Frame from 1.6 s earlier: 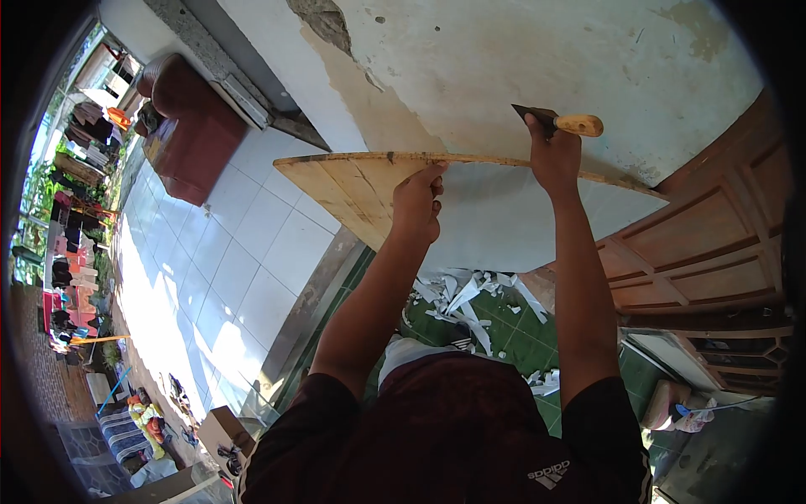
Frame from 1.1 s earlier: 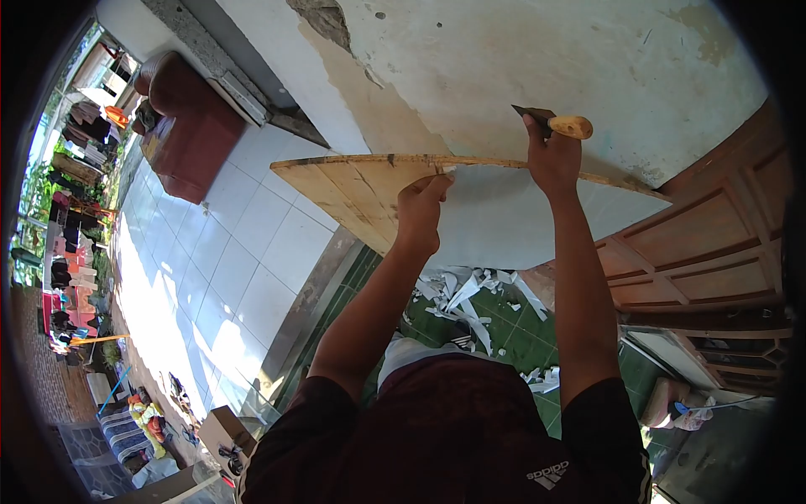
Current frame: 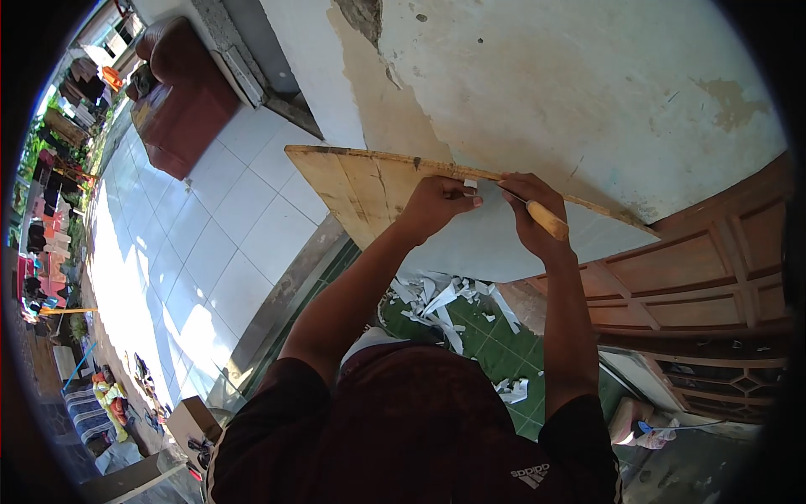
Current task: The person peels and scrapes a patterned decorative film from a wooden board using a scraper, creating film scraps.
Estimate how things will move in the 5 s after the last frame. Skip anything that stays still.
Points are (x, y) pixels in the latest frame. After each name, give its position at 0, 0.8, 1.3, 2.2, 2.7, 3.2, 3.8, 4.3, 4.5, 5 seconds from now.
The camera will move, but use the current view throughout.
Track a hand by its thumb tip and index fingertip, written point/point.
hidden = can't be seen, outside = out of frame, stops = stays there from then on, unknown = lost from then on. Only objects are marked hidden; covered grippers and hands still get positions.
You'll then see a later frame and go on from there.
wooden board with gray film: (453, 227) (453, 218) (457, 219) (456, 219) (458, 218) (451, 247) (452, 349) (461, 381) (467, 381) (474, 374)
wooden-handled scraper: (533, 209) (528, 213) (537, 195) (528, 200) (516, 201) (541, 323) (458, 395) (471, 406) (475, 407) (459, 392)
strip of white decorative film: (471, 188) hidden hidden hidden hidden (489, 295) stops
left hand: (479, 197)/(470, 202) (471, 184)/(471, 174) (463, 178)/(471, 174) (465, 176)/(472, 173) (466, 176)/(472, 175) (464, 214)/(472, 207) (484, 324)/(496, 309) (494, 358)/(508, 346) (495, 360)/(508, 349) (492, 352)/(504, 343)
right hand: (508, 194)/(503, 183) (508, 197)/(503, 186) (508, 192)/(506, 182) (502, 190)/(501, 181) (503, 198)/(498, 185) (532, 292)/(535, 276) (464, 372)/(486, 363) (478, 393)/(500, 386) (484, 395)/(504, 388) (461, 379)/(501, 377)

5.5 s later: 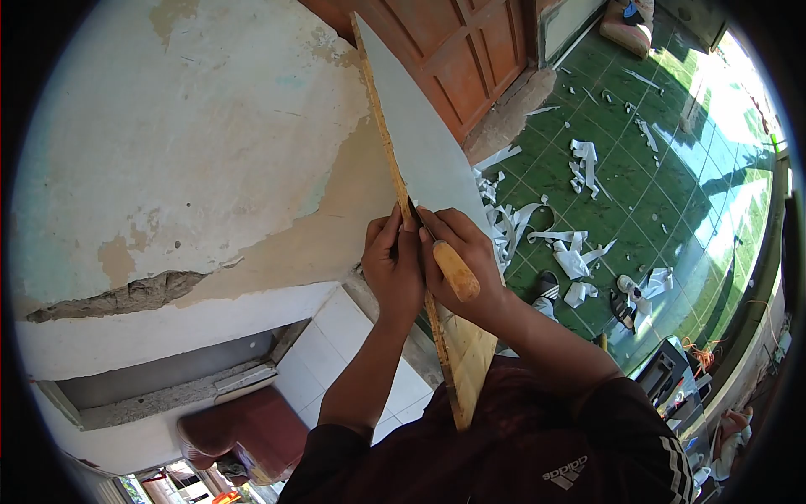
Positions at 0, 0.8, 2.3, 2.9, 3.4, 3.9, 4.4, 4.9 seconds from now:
wooden board with gray film: (438, 239) (420, 253) (415, 248) (416, 248) (416, 251) (417, 256) stops
wooden-handled scraper: (443, 253) (429, 191) (416, 158) (414, 147) (424, 173) (425, 181) (426, 177) (408, 171)
strip of white decorative film: hidden hidden (402, 202) (403, 202) (402, 217) (402, 219) (399, 206) hidden
left hand: (406, 222)/(403, 204) (393, 226)/(386, 206) (387, 229)/(381, 208) stops
right hand: (425, 255)/(421, 210) (401, 203)/(403, 200) (388, 178)/(393, 186) (388, 166)/(396, 179) (392, 195)/(403, 202) (399, 196)/(404, 207) (397, 194)/(399, 203) (389, 188)/(398, 192)

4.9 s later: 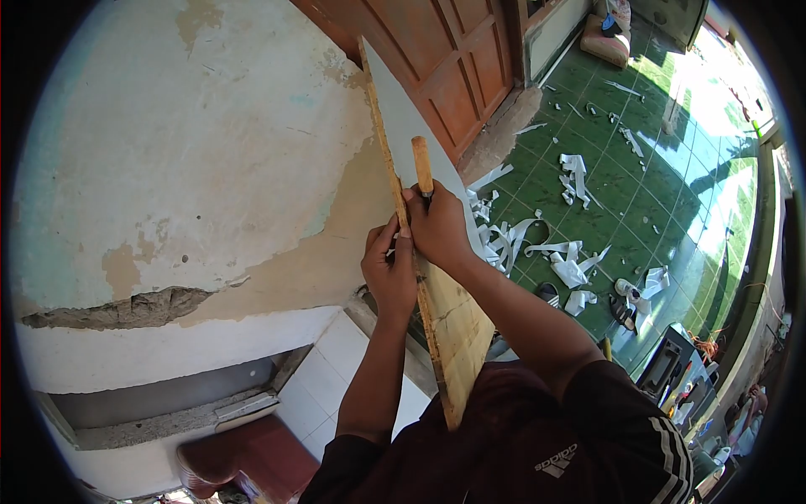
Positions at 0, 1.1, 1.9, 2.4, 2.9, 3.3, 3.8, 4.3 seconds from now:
wooden board with gray film: (438, 258) (436, 249) (434, 252) (427, 251) (396, 250) (377, 258) stops
wooden-handled scraper: (424, 176) (456, 189) (477, 200) (486, 208) (474, 221) (500, 224) (403, 243) (428, 247)
strip of white decorative film: hidden (429, 206) (443, 217) (444, 225) (415, 231) (395, 235) (391, 241) (402, 250)
left hand: (405, 230)/(400, 212) (403, 231)/(398, 213) (400, 232)/(393, 217) (383, 239)/(377, 233) (351, 247)/(342, 248) (337, 249)/(331, 248) stops
right hand: (409, 192)/(415, 197) (440, 202)/(444, 208) (463, 212)/(467, 217) (474, 219)/(478, 224) (464, 228)/(468, 233) (474, 228)/(476, 220) (387, 258)/(392, 251) (419, 257)/(426, 258)

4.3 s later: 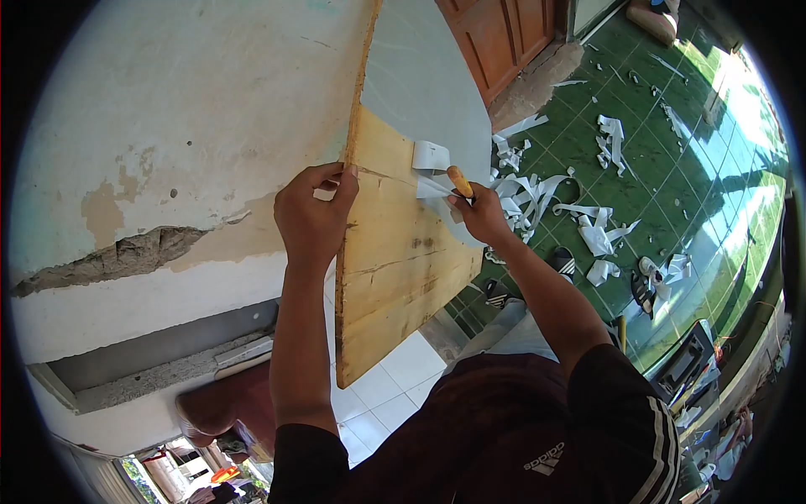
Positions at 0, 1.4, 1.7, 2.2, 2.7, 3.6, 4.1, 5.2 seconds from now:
wooden board with gray film: (405, 193) (382, 196) (353, 202) (324, 184) (310, 179) (324, 183) (323, 183) (330, 177)
wooden-handled scraper: (462, 185) (482, 191) (471, 201) (370, 136) (401, 129) (425, 154) (450, 168) (315, 84)
strip of white decorative film: (433, 183) (431, 196) (418, 199) (356, 161) (371, 156) (401, 169) (423, 177) (385, 182)
left hand: (352, 171)/(343, 173) (310, 170)/(306, 180) (291, 169)/(288, 176) (270, 163)/(275, 168) (271, 165)/(274, 170) (274, 162)/(277, 180) (274, 163)/(275, 182) (363, 200)/(352, 219)
right hand: (451, 196)/(458, 197) (481, 202)/(488, 201) (473, 210)/(477, 204) (362, 156)/(374, 135) (380, 147)/(391, 145) (417, 175)/(432, 175) (446, 186)/(460, 186) (314, 98)/(300, 86)

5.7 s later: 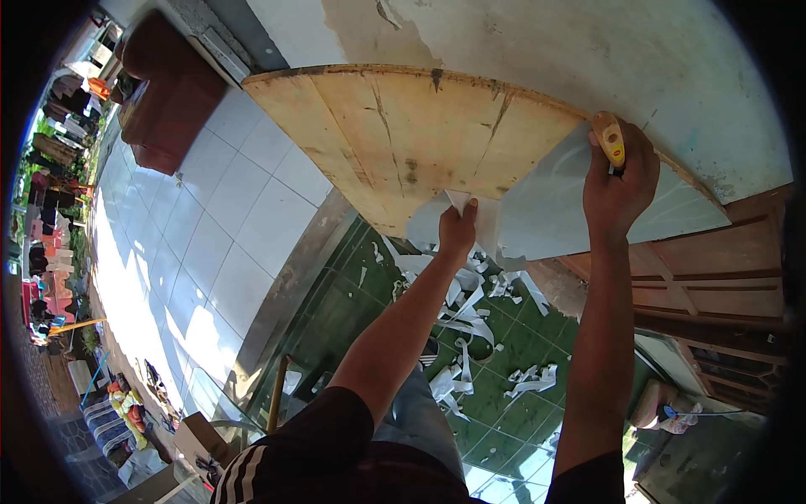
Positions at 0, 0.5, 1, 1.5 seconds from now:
wooden board with gray film: (479, 154) (464, 148) (455, 153) (452, 165)
wooden-handled scraper: (611, 142) (617, 143) (619, 140) (630, 136)
strip of white decorative film: (479, 217) (477, 224) (471, 228) (465, 236)
left hand: (475, 200)/(475, 207) (471, 212)/(469, 222) (466, 228)/(462, 240) (459, 243)/(458, 249)
right hand: (600, 141)/(614, 118) (603, 134)/(613, 119) (608, 127)/(612, 116) (611, 122)/(620, 111)

